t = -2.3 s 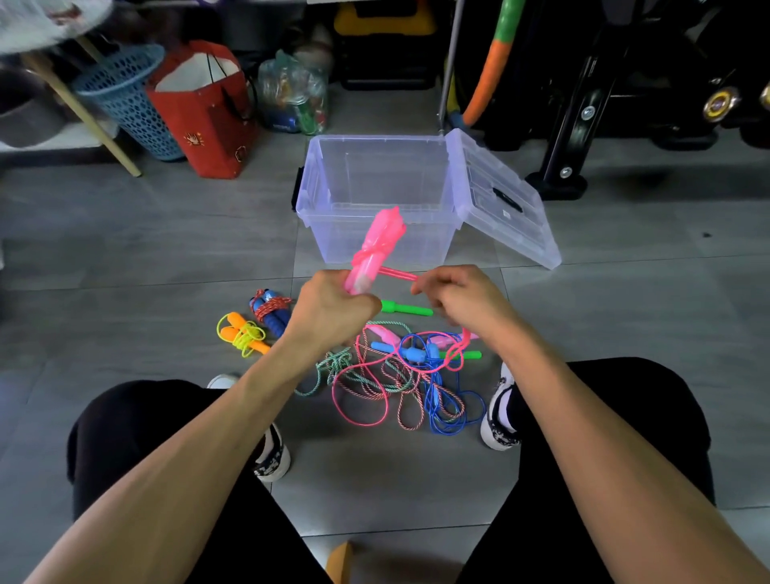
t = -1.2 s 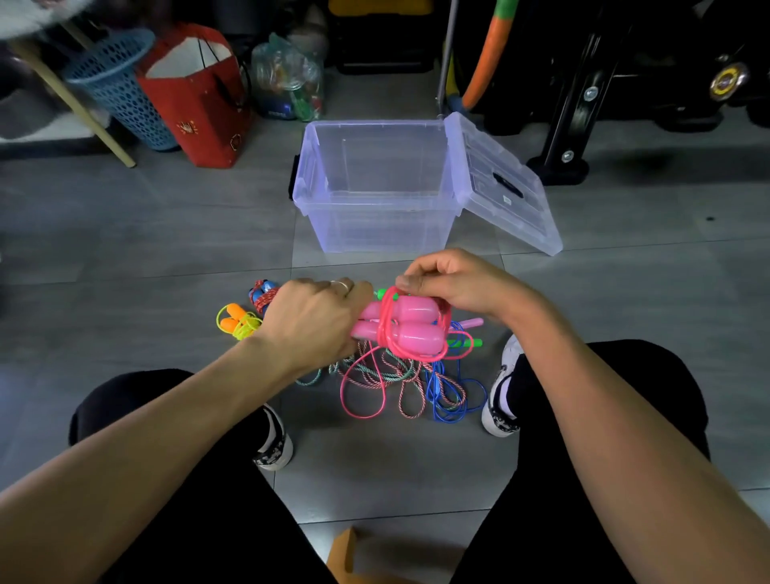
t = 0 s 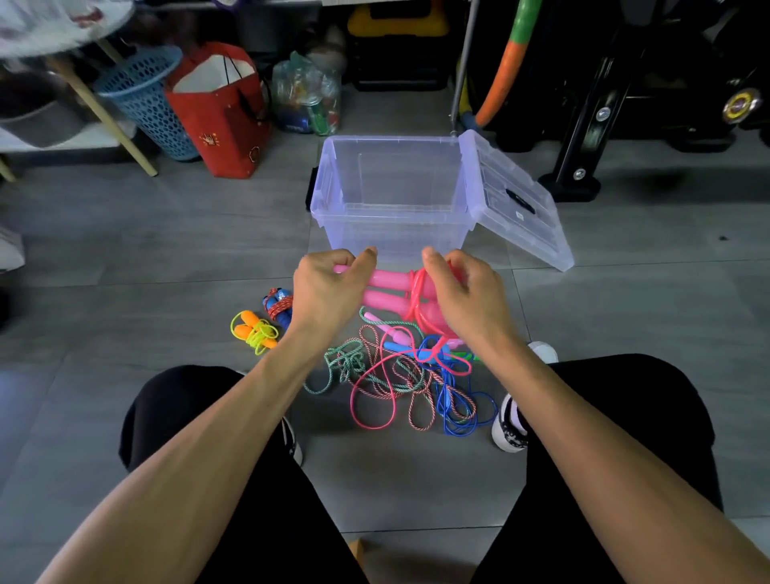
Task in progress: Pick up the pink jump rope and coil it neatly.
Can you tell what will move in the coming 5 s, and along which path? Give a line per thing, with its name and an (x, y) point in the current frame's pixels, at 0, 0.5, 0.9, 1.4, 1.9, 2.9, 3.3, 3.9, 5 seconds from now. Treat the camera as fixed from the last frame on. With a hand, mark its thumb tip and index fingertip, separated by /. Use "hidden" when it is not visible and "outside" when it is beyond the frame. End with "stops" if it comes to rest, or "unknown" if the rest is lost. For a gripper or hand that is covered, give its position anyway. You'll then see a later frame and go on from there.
pink jump rope: (411, 296) (410, 338) (368, 259) (394, 309) (386, 277) (397, 288) (380, 286) (385, 270) (379, 266)
left hand: (369, 248)/(352, 287) (377, 283)/(356, 308) (317, 248)/(310, 278) (371, 259)/(350, 288) (340, 248)/(329, 282) (360, 245)/(343, 282) (349, 245)/(335, 283) (355, 234)/(352, 277) (348, 242)/(341, 275)
right hand: (426, 250)/(442, 289) (425, 275)/(440, 282) (392, 296)/(399, 333) (415, 306)/(418, 306) (404, 304)/(401, 314) (415, 297)/(404, 304) (379, 323)/(391, 335) (412, 294)/(406, 300) (426, 274)/(423, 300)

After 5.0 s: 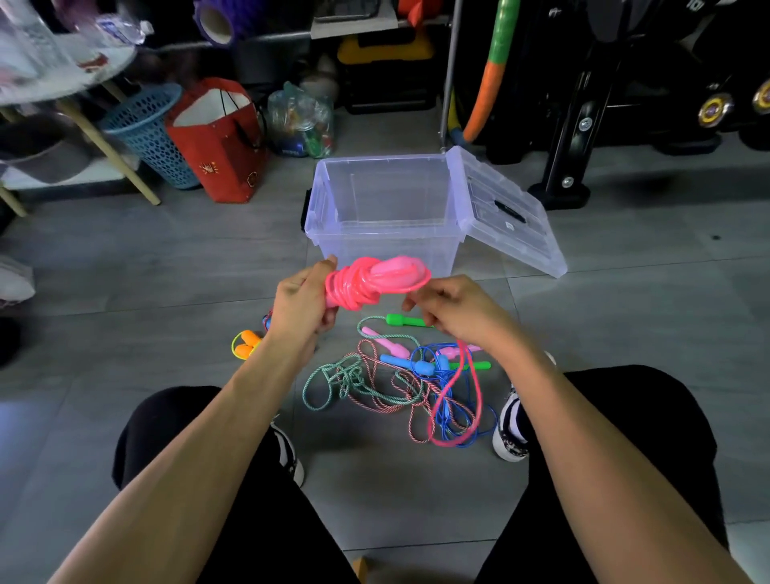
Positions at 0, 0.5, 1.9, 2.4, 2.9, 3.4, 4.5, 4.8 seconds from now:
pink jump rope: (362, 282) (361, 299) (368, 295) (342, 267) (337, 272) (363, 271) (360, 329) (363, 328)
left hand: (333, 260)/(325, 293) (327, 266)/(309, 300) (326, 268)/(318, 310) (307, 287)/(314, 299) (306, 301)/(309, 305) (341, 318)/(344, 313) (347, 286)/(337, 322) (336, 284)/(327, 319)
right hand: (408, 287)/(407, 312) (422, 315)/(430, 326) (398, 346)/(404, 349) (380, 361)/(380, 357) (377, 353)/(362, 348) (381, 324)/(376, 306) (367, 333)/(370, 310) (414, 304)/(417, 314)

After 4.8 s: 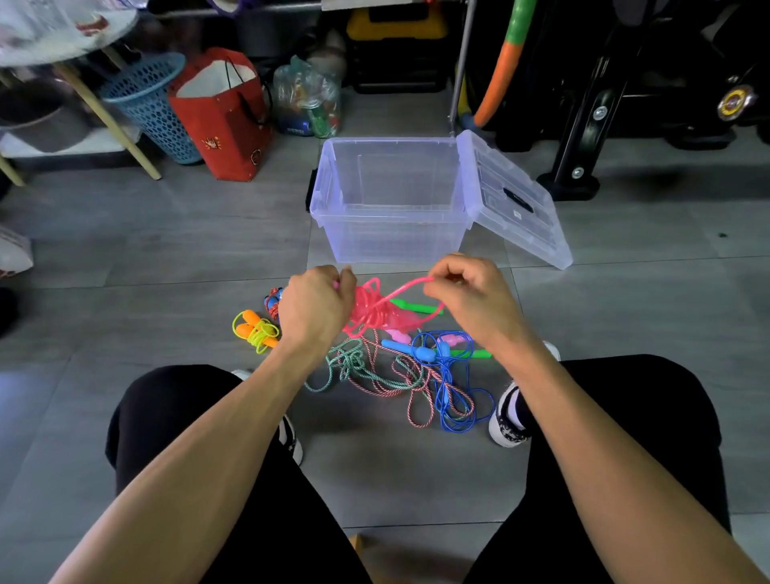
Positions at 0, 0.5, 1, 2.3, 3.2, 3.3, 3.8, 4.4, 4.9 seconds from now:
pink jump rope: (371, 309) (363, 262) (373, 274) (369, 306) (359, 271) (350, 266) (359, 290) (332, 257) (365, 259)
left hand: (344, 263)/(335, 299) (329, 264)/(338, 282) (340, 267)/(343, 289) (353, 258)/(336, 289) (321, 251)/(316, 287) (309, 254)/(313, 291) (322, 246)/(314, 284) (309, 289)/(308, 290) (322, 229)/(316, 278)
right hand: (424, 286)/(427, 296) (425, 341)/(427, 316) (393, 359)/(416, 336) (392, 310)/(408, 314) (382, 299)/(376, 315) (372, 311)/(375, 327) (375, 311)/(376, 320) (398, 303)/(424, 320) (396, 275)/(380, 271)

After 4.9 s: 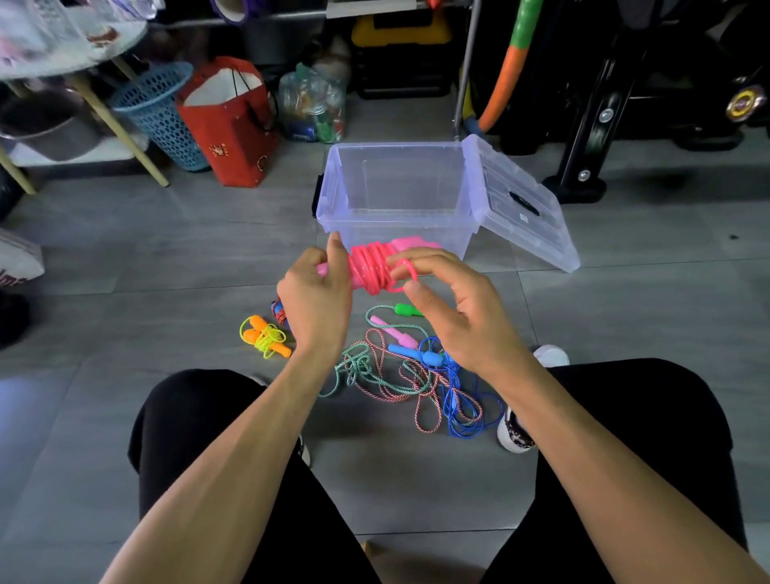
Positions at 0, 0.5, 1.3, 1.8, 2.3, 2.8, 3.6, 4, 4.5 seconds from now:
pink jump rope: (374, 266) (422, 264) (437, 300) (425, 313) (417, 319) (403, 321) (390, 300) (392, 318) (397, 314)
left hand: (331, 236)/(325, 285) (400, 276)/(393, 290) (445, 328)/(436, 299) (437, 340)/(412, 316) (413, 325)/(408, 317) (405, 327)/(381, 323) (399, 318)/(375, 316) (373, 312)/(372, 310) (381, 305)/(375, 308)
right hand: (406, 282)/(389, 278) (446, 242)/(438, 223) (439, 250)/(443, 250) (423, 272)/(428, 266) (420, 283)/(399, 282) (406, 302)/(399, 288) (410, 283)/(386, 267) (398, 293)/(390, 284) (396, 298)/(391, 292)

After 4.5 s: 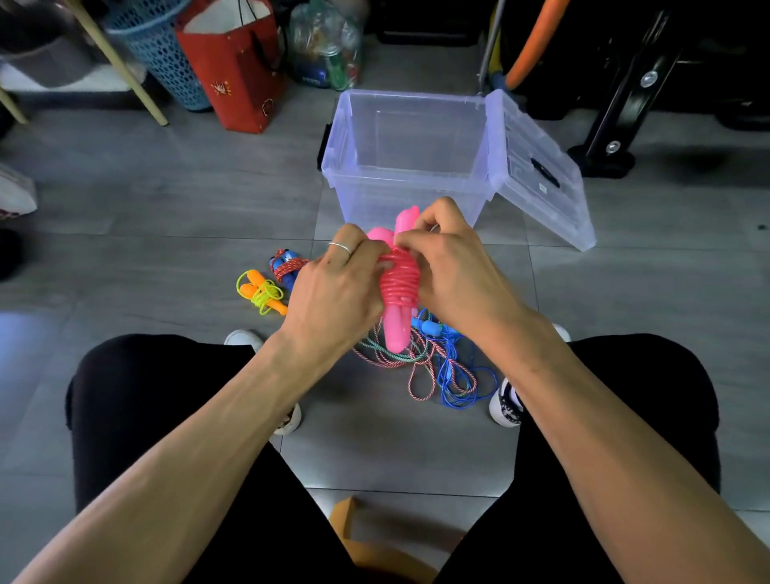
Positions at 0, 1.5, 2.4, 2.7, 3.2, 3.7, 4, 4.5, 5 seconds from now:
pink jump rope: (399, 278) (392, 300) (394, 315) (395, 314) (399, 288) (400, 283) (390, 284) (390, 299) (404, 271)
left hand: (383, 267)/(376, 270) (380, 264)/(394, 243) (377, 275)/(382, 279) (380, 277)/(388, 278) (388, 261)/(384, 246) (389, 257)/(383, 246) (380, 251)/(381, 241) (374, 253)/(375, 251) (397, 246)/(387, 249)
right hand: (399, 261)/(395, 254) (402, 251)/(390, 272) (394, 268)/(374, 276) (397, 295)/(377, 288) (408, 259)/(391, 253) (411, 251)/(400, 240) (413, 251)/(397, 255) (405, 259)/(393, 274) (415, 242)/(411, 243)

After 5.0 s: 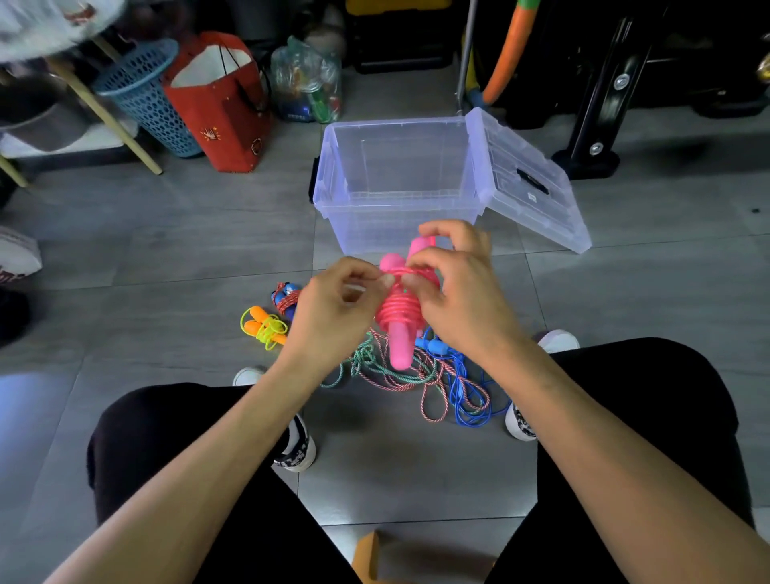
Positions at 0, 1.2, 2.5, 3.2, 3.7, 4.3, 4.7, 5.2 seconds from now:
pink jump rope: (402, 301) (376, 269) (414, 289) (401, 279) (407, 282) (391, 285) (386, 278) (386, 274)
left hand: (392, 278)/(383, 282) (373, 272)/(372, 235) (407, 285)/(404, 287) (388, 288)/(381, 296) (387, 297)/(386, 296) (389, 286)/(386, 273) (378, 291)/(373, 293) (378, 286)/(367, 286)
right hand: (410, 272)/(406, 273) (408, 270)/(394, 267) (419, 229)/(423, 251) (435, 233)/(448, 270) (440, 235)/(441, 269) (388, 265)/(407, 260) (385, 268)/(399, 254) (394, 276)/(407, 250)

